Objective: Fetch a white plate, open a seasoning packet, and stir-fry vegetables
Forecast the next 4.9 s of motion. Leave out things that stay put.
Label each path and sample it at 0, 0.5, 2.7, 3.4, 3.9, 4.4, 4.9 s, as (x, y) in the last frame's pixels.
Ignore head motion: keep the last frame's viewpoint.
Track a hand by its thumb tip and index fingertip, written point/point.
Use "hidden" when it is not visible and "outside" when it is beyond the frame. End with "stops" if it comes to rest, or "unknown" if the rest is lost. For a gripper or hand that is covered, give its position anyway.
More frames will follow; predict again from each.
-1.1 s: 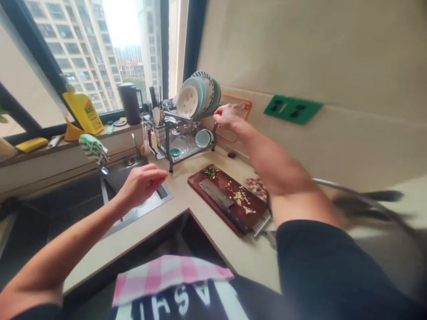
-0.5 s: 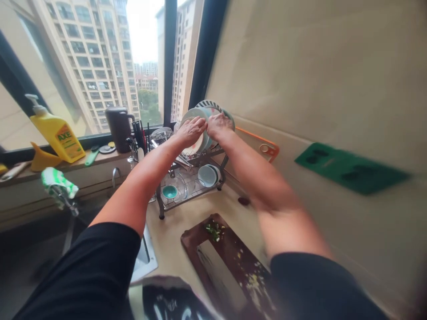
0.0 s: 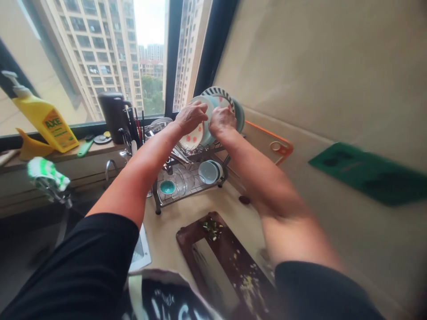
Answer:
white plate: (205, 118) (204, 116) (158, 297) hidden hidden hidden hidden

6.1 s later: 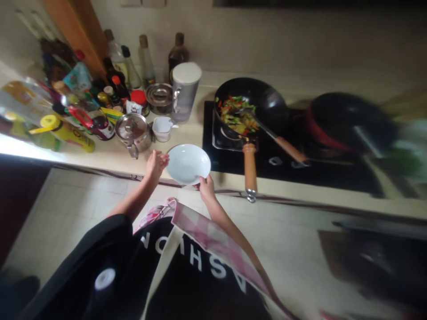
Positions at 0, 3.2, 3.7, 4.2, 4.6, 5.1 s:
white plate: (188, 164) (184, 156) stops
yellow seasoning packet: (30, 135) (30, 135) (30, 135) (51, 138) (27, 151) (61, 176)
left hand: (154, 148)/(161, 151) (63, 84)/(65, 89) (36, 72)/(37, 72) (54, 140)/(40, 139) (12, 157)/(26, 160) (46, 184)/(54, 179)

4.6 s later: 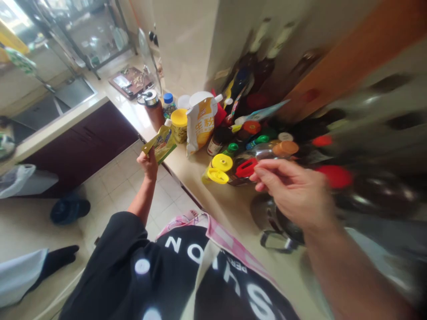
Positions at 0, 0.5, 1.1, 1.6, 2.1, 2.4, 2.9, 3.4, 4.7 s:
yellow seasoning packet: (160, 144) (199, 229) (249, 310) (225, 294) (223, 289) (230, 279) (228, 295) (219, 300) (194, 249)
left hand: (150, 147)/(155, 153) (185, 232)/(193, 229) (223, 313)/(234, 311) (223, 303)/(221, 288) (220, 291)/(218, 283) (225, 294)/(230, 274) (241, 314)/(222, 294) (242, 319)/(235, 284) (202, 250)/(199, 231)
right hand: (255, 169)/(252, 169) (230, 217)/(231, 220) outside (274, 305)/(270, 300) (277, 303)/(270, 293) (282, 295)/(277, 292) (258, 311)/(260, 316) (253, 312)/(255, 315) (209, 260)/(206, 240)

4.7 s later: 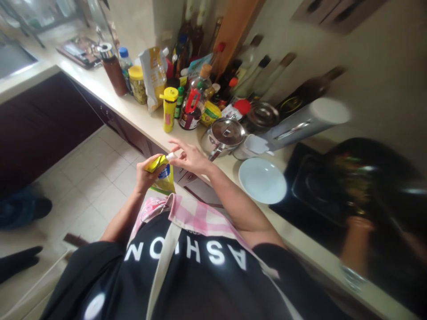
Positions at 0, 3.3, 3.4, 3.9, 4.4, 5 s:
yellow seasoning packet: (161, 172) (248, 156) stops
black wok with wooden handle: (367, 178) (367, 178) (367, 178) (382, 166) stops
left hand: (166, 166)/(163, 157) (241, 181)/(233, 175) (291, 211)/(282, 198) (395, 256)/(362, 244) (388, 256)/(359, 245) (374, 253)/(359, 245)
right hand: (169, 160)/(167, 153) outside unknown

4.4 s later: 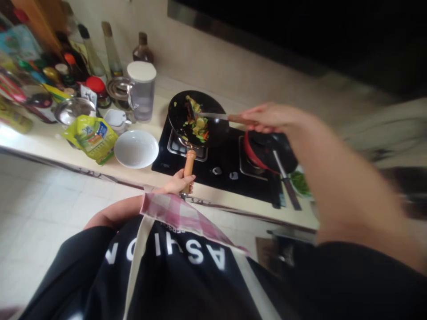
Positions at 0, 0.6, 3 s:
right hand: (239, 117)/(236, 116) (242, 127)/(240, 122) unknown

